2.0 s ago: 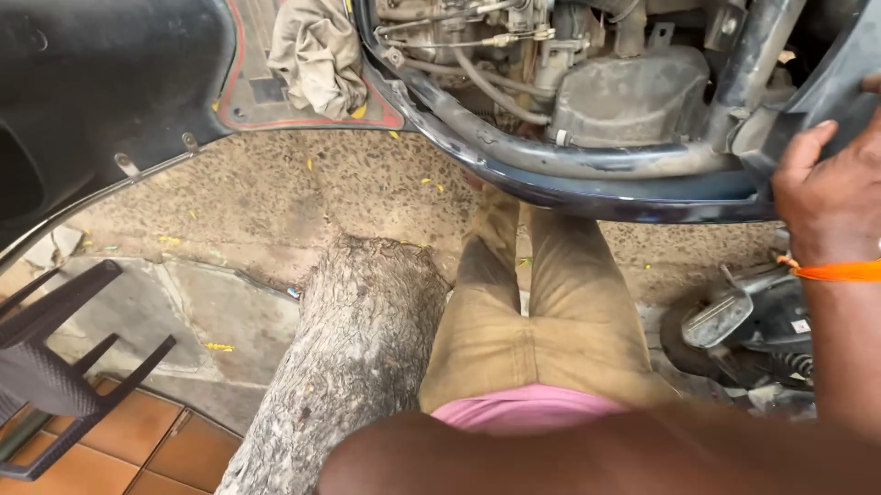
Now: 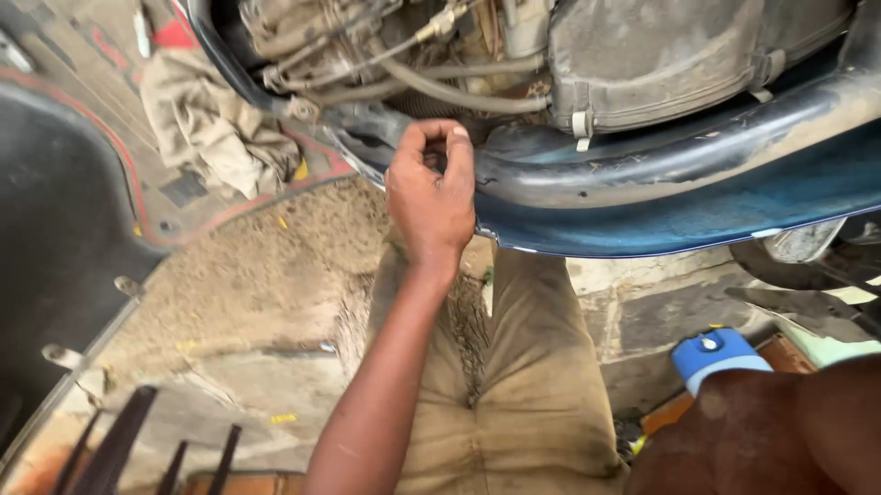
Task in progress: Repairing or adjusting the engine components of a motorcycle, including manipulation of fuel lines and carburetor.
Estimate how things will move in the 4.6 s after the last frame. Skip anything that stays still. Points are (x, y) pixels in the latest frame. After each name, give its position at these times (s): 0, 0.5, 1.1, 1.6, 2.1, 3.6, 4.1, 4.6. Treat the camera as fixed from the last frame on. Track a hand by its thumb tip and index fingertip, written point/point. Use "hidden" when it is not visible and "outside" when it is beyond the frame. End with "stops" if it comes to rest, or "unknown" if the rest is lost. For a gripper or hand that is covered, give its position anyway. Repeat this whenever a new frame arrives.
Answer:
left hand: (456, 128)/(453, 132) (466, 131)/(454, 126) outside outside outside outside outside outside

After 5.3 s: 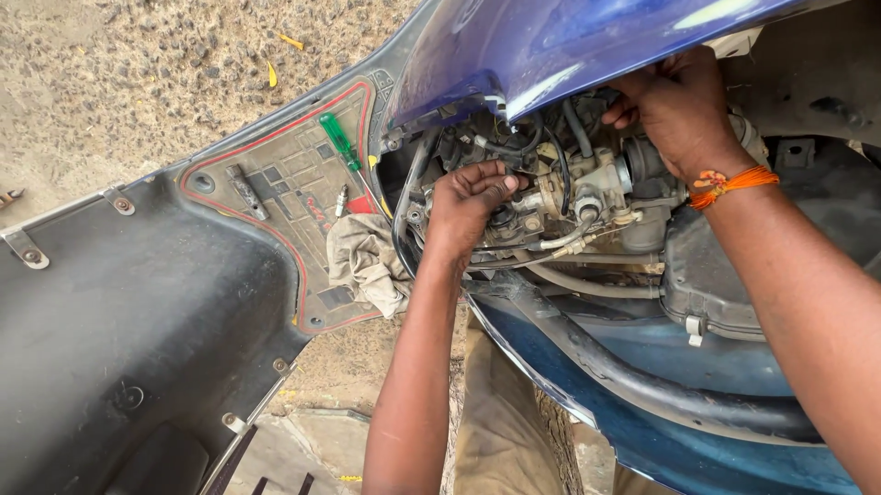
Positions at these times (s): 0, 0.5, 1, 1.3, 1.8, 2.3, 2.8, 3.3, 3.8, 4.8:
dusty rubber air intake hose: (650, 161) (650, 161) (650, 161) (650, 161) (650, 161) (650, 161) (650, 161) (650, 161) (658, 166) (685, 164)
left hand: (514, 183)/(513, 169) (520, 188)/(510, 170) (529, 196)/(519, 178) (522, 195)/(515, 182) (516, 173)/(516, 174) (517, 184)/(513, 167) (521, 185)/(512, 165) (520, 186)/(514, 179) (553, 222)/(538, 202) (643, 168)/(627, 134)
right hand: (608, 67)/(606, 64) (613, 64)/(605, 67) (618, 62)/(611, 69) (619, 67)/(614, 68) (629, 57)/(626, 57) (606, 72)/(606, 73) (606, 70)/(602, 74) (630, 55)/(609, 67) (655, 195)/(622, 135) (678, 184)/(637, 144)

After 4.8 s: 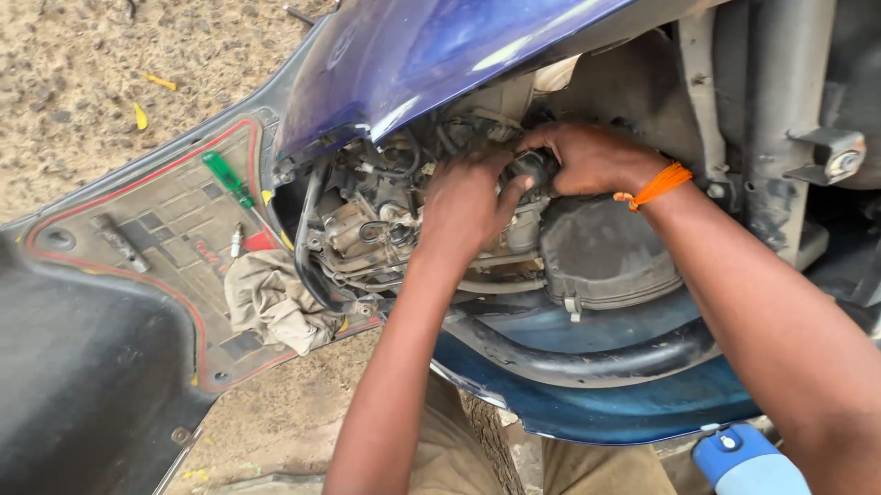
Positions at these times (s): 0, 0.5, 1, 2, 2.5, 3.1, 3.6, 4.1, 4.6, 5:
dusty rubber air intake hose: (548, 165) (539, 166) (543, 158) (558, 165) (540, 181) (543, 187) (560, 178) (557, 168) stops
left hand: (523, 176)/(506, 149) (510, 169)/(512, 156) (501, 153)/(510, 131) (547, 158)/(537, 149) (557, 175)/(543, 158) (556, 185)/(548, 169) (542, 203)/(534, 131) (509, 168)/(528, 150) (533, 151)/(531, 139) (534, 147)/(533, 137)
right hand: (556, 188)/(519, 158) (540, 180)/(520, 147) (544, 181)/(514, 134) (625, 365)/(594, 320) (638, 380)/(631, 335) (634, 383)/(623, 338) (645, 373)/(643, 335) (557, 202)/(554, 160) (552, 176)/(560, 181) (547, 188)/(552, 185)

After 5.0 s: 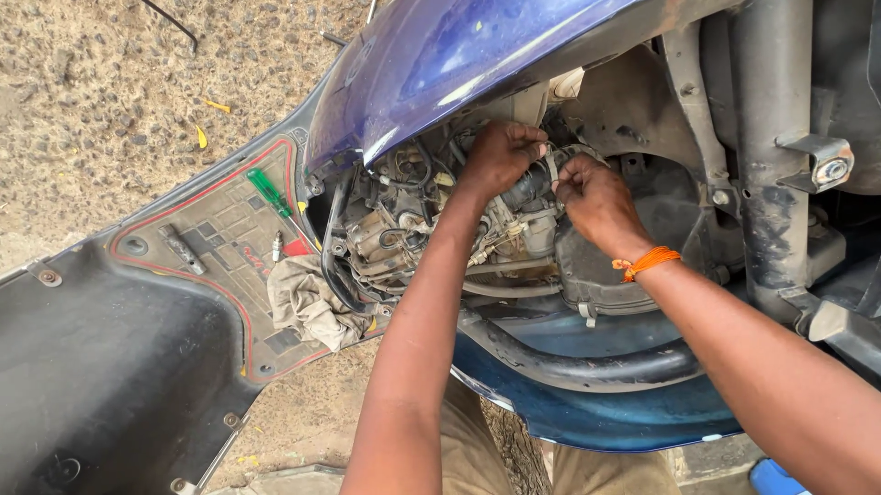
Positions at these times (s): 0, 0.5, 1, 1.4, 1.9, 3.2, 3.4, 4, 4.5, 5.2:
dusty rubber air intake hose: (570, 162) (576, 152) (565, 148) (573, 144) (570, 146) (571, 148) (569, 148) (569, 150) (557, 148) (511, 177)
metal hose clamp ring: (552, 168) (562, 160) (561, 155) (558, 164) hidden (521, 170) (513, 172) (510, 171) (507, 179) (514, 183)
left hand: (543, 148)/(543, 138) (558, 140)/(543, 130) (559, 132)/(545, 133) (567, 157)/(550, 137) (544, 162)/(526, 157) (536, 180)/(522, 153) (527, 180)/(513, 154) (525, 182)/(515, 148) (506, 167)/(505, 146) (496, 180)/(497, 155)
right hand: (556, 187)/(561, 184) (563, 175)/(567, 170) (578, 171)/(582, 156) (576, 166)/(566, 163) (571, 184)/(561, 176) (542, 213)/(540, 193) (541, 216)/(537, 196) (531, 233)/(532, 203) (545, 195)/(539, 193) (541, 188)/(540, 174)

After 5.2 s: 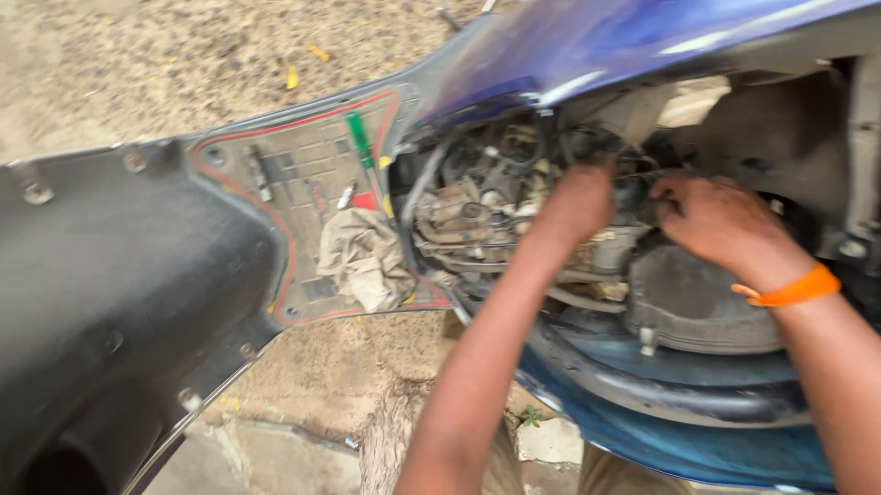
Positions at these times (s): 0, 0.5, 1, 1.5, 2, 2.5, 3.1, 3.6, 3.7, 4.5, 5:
green-handled screwdriver: (366, 159) (366, 159) (345, 175) (550, 246) (692, 211) (650, 218) (632, 225) (607, 242) (591, 253) (603, 290) (627, 290)
dusty rubber air intake hose: (641, 186) (665, 193) (680, 198) (663, 208) (611, 237) (611, 237) (611, 237) hidden hidden hidden hidden
metal hose clamp ring: (625, 196) (624, 201) (624, 201) (609, 205) (594, 208) (594, 208) (599, 209) hidden hidden hidden hidden
left hand: (602, 190)/(608, 166) (360, 200)/(358, 204) (360, 184)/(356, 194) (535, 258)/(527, 239) (601, 221)/(600, 169) (601, 235)/(595, 176) (603, 236)/(597, 190) (599, 235)/(595, 179) (599, 235)/(594, 181) (593, 227)/(595, 178) (606, 227)/(601, 173)

